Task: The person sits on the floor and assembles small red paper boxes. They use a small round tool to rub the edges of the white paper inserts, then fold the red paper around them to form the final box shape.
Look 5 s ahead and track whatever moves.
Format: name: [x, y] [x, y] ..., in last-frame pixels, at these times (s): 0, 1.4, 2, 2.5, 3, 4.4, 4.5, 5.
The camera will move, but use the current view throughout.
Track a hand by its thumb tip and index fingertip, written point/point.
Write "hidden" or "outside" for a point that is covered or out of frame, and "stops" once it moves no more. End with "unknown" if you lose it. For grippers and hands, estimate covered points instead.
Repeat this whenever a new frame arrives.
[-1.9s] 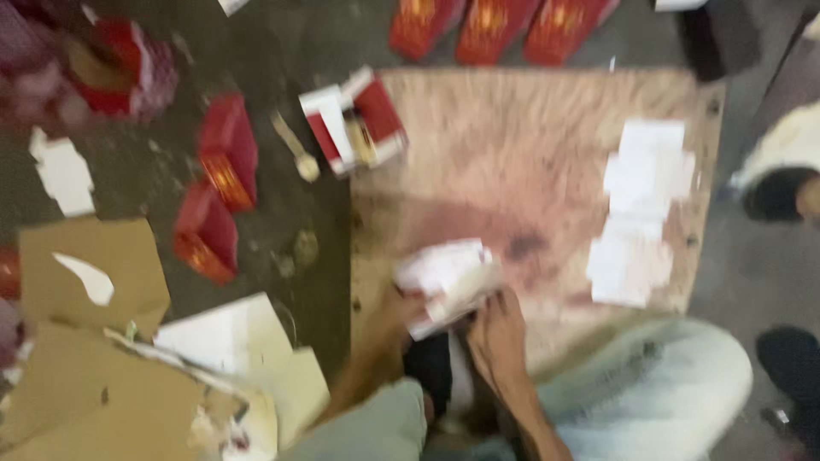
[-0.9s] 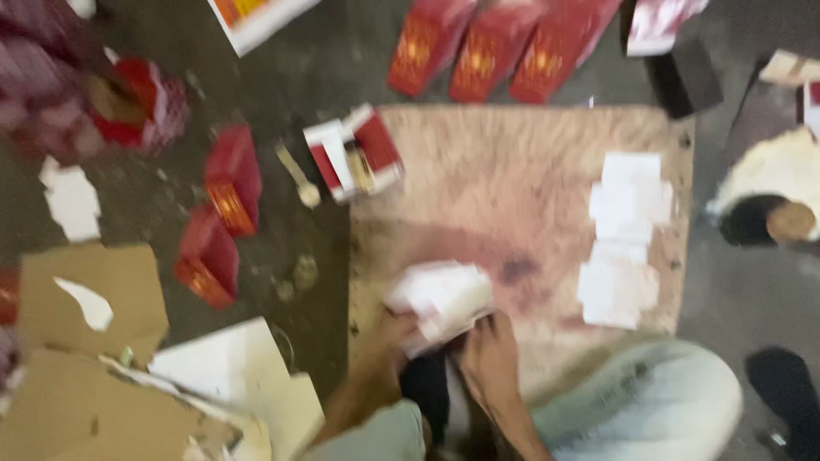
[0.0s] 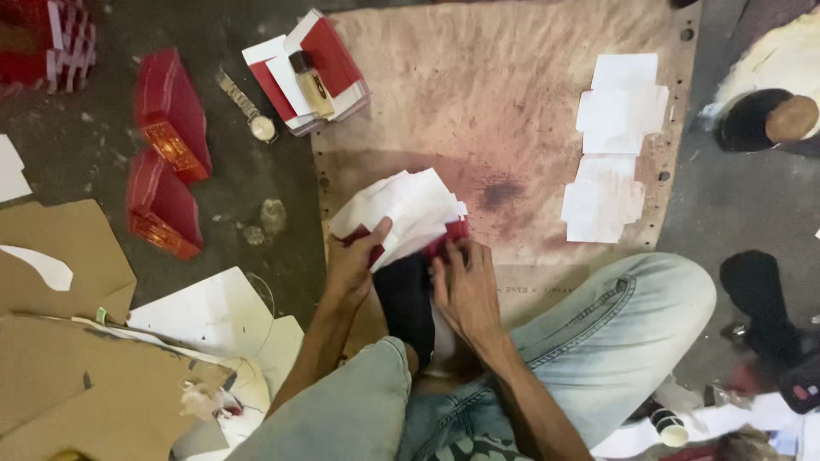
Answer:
stack of red and white paper box blanks: [405, 220] [410, 217] [421, 231] [402, 213] [406, 218] [415, 228] [420, 237] [420, 237]
right hand: [441, 261]/[451, 240] [439, 260]/[451, 247] [459, 256]/[472, 226] [447, 264]/[453, 250] [456, 265]/[456, 246] [451, 258]/[453, 237] [452, 262]/[451, 243] [453, 254]/[453, 237]

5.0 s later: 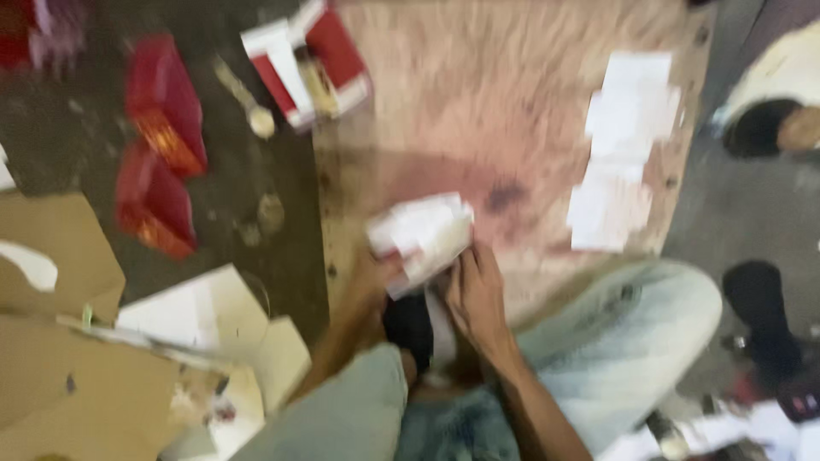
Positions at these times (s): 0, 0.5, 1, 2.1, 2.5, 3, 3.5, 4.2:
stack of red and white paper box blanks: [422, 238] [423, 236] [424, 238] [415, 230] [421, 237] [400, 213] [407, 220] [428, 230]
left hand: [407, 241]/[394, 219] [410, 241]/[396, 217] [412, 240]/[398, 219] [408, 231]/[395, 219] [408, 232]/[396, 222] [393, 216]/[385, 218] [400, 229]/[388, 216] [409, 238]/[390, 220]
right hand: [455, 256]/[456, 238] [455, 257]/[456, 234] [456, 264]/[458, 238] [453, 264]/[449, 238] [456, 277]/[453, 246] [442, 267]/[446, 248] stops

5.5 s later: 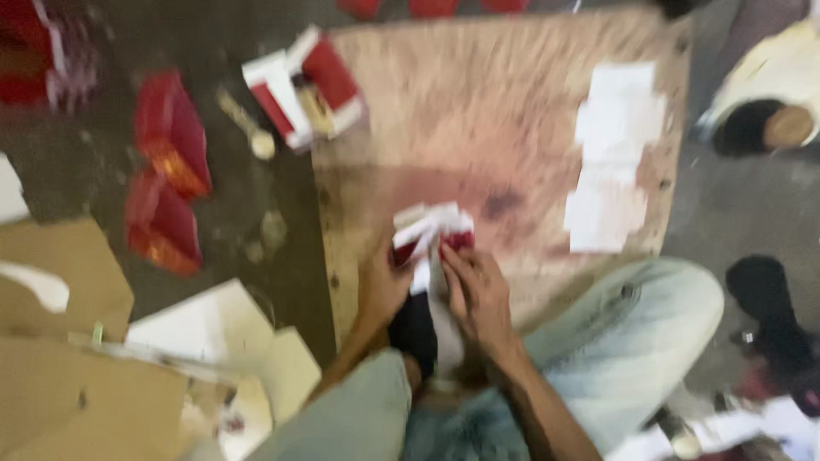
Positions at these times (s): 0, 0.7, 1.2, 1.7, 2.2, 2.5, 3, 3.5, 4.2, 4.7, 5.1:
stack of red and white paper box blanks: [430, 237] [414, 238] [435, 240] [425, 243] [436, 237] [435, 242] [434, 238] [435, 238] [449, 215] [433, 250] [461, 246]
left hand: [410, 249]/[389, 224] [402, 239]/[390, 234] [406, 243]/[397, 241] [427, 255]/[414, 241] [429, 254]/[411, 223] [441, 257]/[439, 229] [442, 276]/[429, 227] [431, 274]/[418, 205] [405, 235]/[396, 209] [438, 250]/[443, 236] [456, 258]/[445, 195]
right hand: [450, 276]/[446, 257] [451, 265]/[447, 249] [452, 258]/[454, 252] [455, 262]/[453, 251] [444, 274]/[445, 257] [468, 274]/[445, 230] [460, 218]/[475, 199] [448, 262]/[465, 226] [456, 238]/[475, 189] [457, 237]/[460, 217] [564, 227]/[513, 180]

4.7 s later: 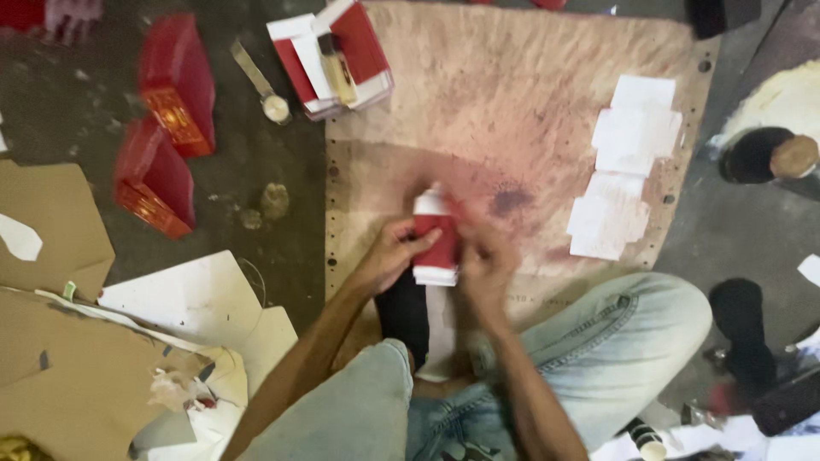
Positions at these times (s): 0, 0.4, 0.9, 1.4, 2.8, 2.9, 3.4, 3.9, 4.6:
stack of red and white paper box blanks: [436, 238] [465, 237] [449, 222] [451, 209] [431, 226] [426, 236] [435, 234] [425, 235] [465, 213]
left hand: [441, 239]/[447, 226] [458, 248]/[456, 183] [461, 251]/[450, 179] [443, 238]/[453, 200] [420, 221]/[421, 197] [418, 221]/[425, 203] [409, 219]/[412, 207] [425, 231]/[427, 207] [464, 199]/[453, 185]
right hand: [461, 228]/[467, 208] [572, 229]/[524, 177] [505, 241]/[482, 184] [452, 248]/[500, 202] [420, 270]/[442, 227] [428, 263]/[456, 208] [428, 261]/[459, 217] [437, 250]/[437, 225] [561, 198]/[527, 206]

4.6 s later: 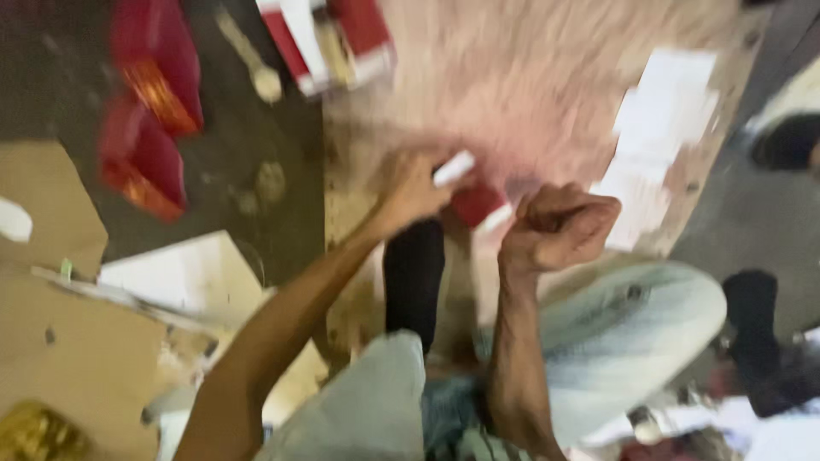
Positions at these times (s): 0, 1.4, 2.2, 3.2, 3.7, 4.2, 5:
stack of red and white paper box blanks: [471, 195] [400, 231] [248, 166] stops
stack of folded red paper boxes: [141, 158] [141, 158] [141, 158] [173, 227] [439, 187] [432, 205] [449, 224]
left hand: [472, 181]/[460, 164] [389, 246]/[392, 232] [191, 175]/[158, 181] [211, 232]/[124, 202] [414, 218]/[423, 173] [434, 223]/[421, 176] [439, 220]/[450, 206]
right hand: [576, 186]/[538, 192] [414, 221]/[411, 193] [339, 209]/[335, 171] [169, 243]/[119, 211] [441, 242]/[444, 192] [448, 214]/[513, 161] [458, 230]/[472, 197]

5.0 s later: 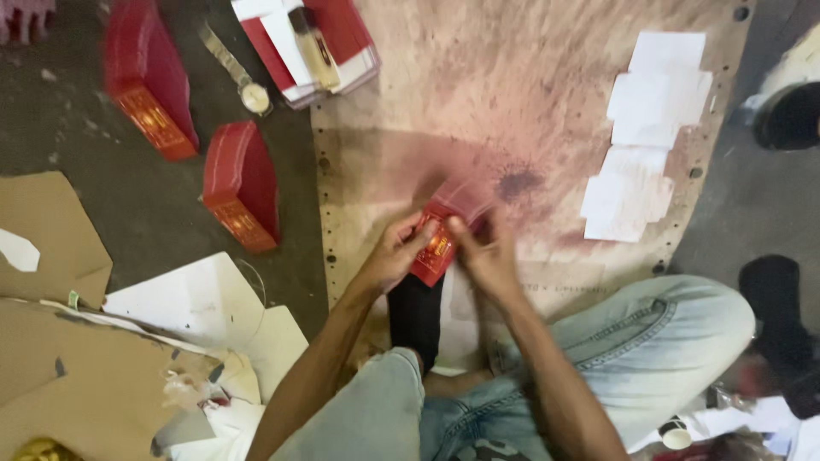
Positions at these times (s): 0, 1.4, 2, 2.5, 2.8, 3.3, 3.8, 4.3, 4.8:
stack of folded red paper boxes: [448, 228] [434, 207] [465, 211] [428, 215] [427, 218] [441, 214] [451, 229] [438, 242] [459, 174]
left hand: [437, 224]/[448, 209] [449, 235]/[418, 174] [422, 240]/[442, 222] [434, 236]/[409, 178] [428, 238]/[425, 192] [432, 232]/[433, 201] [436, 222]/[445, 201] [444, 224]/[453, 206] [423, 202]/[437, 173]
right hand: [457, 233]/[468, 198] [488, 223]/[511, 162] [484, 215]/[510, 173] [443, 245]/[476, 172] [450, 252]/[449, 206] [456, 220]/[519, 164] [454, 223]/[462, 196] [458, 224]/[459, 183] [511, 166]/[562, 126]

